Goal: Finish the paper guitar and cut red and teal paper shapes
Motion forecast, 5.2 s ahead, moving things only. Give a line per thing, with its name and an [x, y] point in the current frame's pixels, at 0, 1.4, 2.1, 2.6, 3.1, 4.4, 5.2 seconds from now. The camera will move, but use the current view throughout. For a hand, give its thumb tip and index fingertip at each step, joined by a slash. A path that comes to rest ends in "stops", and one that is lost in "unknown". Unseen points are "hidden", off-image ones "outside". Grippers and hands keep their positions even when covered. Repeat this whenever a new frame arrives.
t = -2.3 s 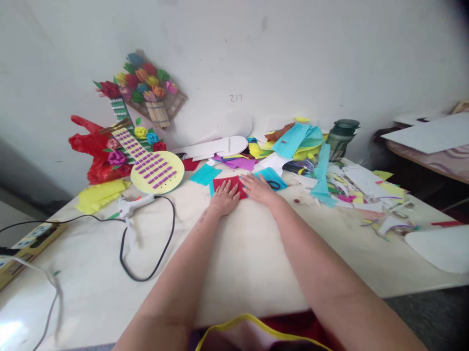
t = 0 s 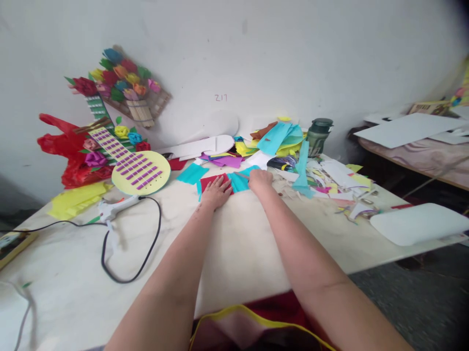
black-handled scissors: [248, 179] [251, 204] [231, 202] stops
left hand: [232, 188]/[229, 180] [225, 187]/[223, 176] stops
right hand: [247, 178]/[250, 177] [234, 194]/[247, 206] [223, 201]/[238, 212] [223, 198]/[236, 207] [224, 198]/[237, 207] [223, 198]/[235, 209] [223, 197]/[235, 204]

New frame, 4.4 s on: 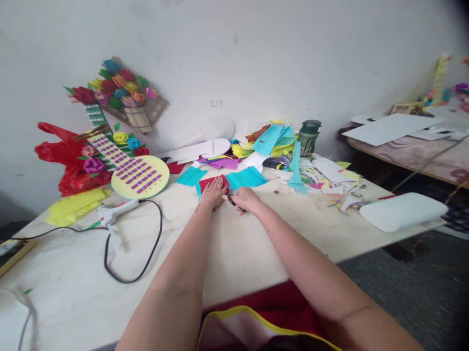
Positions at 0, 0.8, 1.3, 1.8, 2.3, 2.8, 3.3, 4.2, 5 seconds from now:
right hand: [222, 197]/[234, 207] [222, 196]/[234, 203] [222, 196]/[234, 199] [224, 194]/[234, 192] [223, 196]/[235, 191] [223, 193]/[236, 184] [223, 193]/[234, 186] stops

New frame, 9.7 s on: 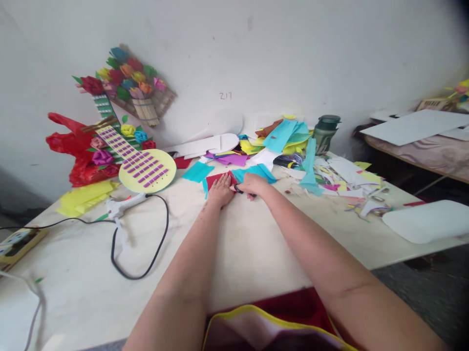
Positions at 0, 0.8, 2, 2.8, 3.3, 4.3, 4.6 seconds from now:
right hand: [232, 190]/[243, 195] [231, 186]/[241, 192] [233, 184]/[239, 184] [231, 183]/[239, 187] [230, 181]/[240, 178] [231, 183]/[243, 188] [231, 182]/[241, 186]

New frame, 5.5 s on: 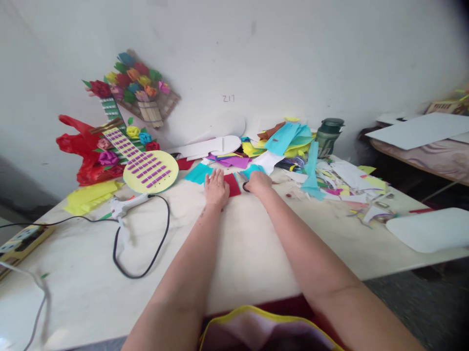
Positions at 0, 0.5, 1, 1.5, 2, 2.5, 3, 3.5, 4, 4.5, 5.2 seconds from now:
black-handled scissors: [245, 183] [240, 179] [260, 187] [260, 187] [260, 187] [260, 187] [260, 187] [260, 187] [260, 187] [260, 187] hidden
red paper square: [227, 185] [224, 187] [224, 187] [224, 187] [220, 187] [221, 187] [220, 188] [220, 188] [217, 189] [226, 198] [226, 198]
teal paper sheet: [206, 187] [205, 184] [206, 183] [205, 184] [203, 183] [204, 184] [205, 183] [206, 183] [198, 175] [209, 172] [225, 180]
left hand: [225, 183]/[224, 172] [210, 185]/[200, 187] [209, 187]/[207, 189] [207, 186]/[205, 188] [204, 189]/[200, 183] [212, 188]/[203, 182] [207, 187]/[208, 182] [205, 186]/[205, 180] [192, 175]/[188, 167] [204, 170]/[203, 160] [201, 170]/[211, 173]
right hand: [246, 186]/[250, 180] [238, 186]/[242, 186] [238, 188]/[241, 185] [241, 186]/[242, 185] [241, 187]/[235, 185] [238, 188]/[232, 186] [232, 190]/[234, 189] [236, 188]/[236, 186] [231, 191]/[229, 188] [234, 166]/[225, 174] [232, 175]/[234, 175]

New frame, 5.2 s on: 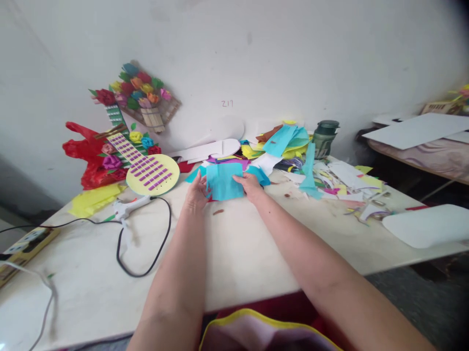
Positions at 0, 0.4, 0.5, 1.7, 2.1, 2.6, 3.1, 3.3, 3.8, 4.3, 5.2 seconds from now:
black-handled scissors: hidden hidden hidden [246, 187] [245, 185] [242, 181] [246, 181] [242, 182] [232, 185] [231, 184] hidden
teal paper offcut: [257, 175] [257, 175] [257, 175] [257, 175] [248, 175] [235, 171] [235, 183] [233, 184] [251, 177] stops
left hand: [202, 172]/[212, 175] [221, 182]/[219, 180] [221, 181]/[218, 180] [220, 179]/[216, 181] [216, 179]/[213, 181] [215, 179]/[211, 183] [215, 179]/[211, 179] [214, 179]/[211, 179] [212, 178]/[210, 177] [217, 180]/[215, 179] [217, 180]/[216, 179]
right hand: [232, 176]/[233, 176] [232, 177]/[237, 182] [233, 176]/[237, 182] [249, 190]/[249, 185] [248, 187]/[249, 183] [238, 174]/[239, 178] [241, 169]/[239, 176] [235, 171]/[235, 179] [224, 185]/[228, 188] [227, 187]/[231, 188] unknown

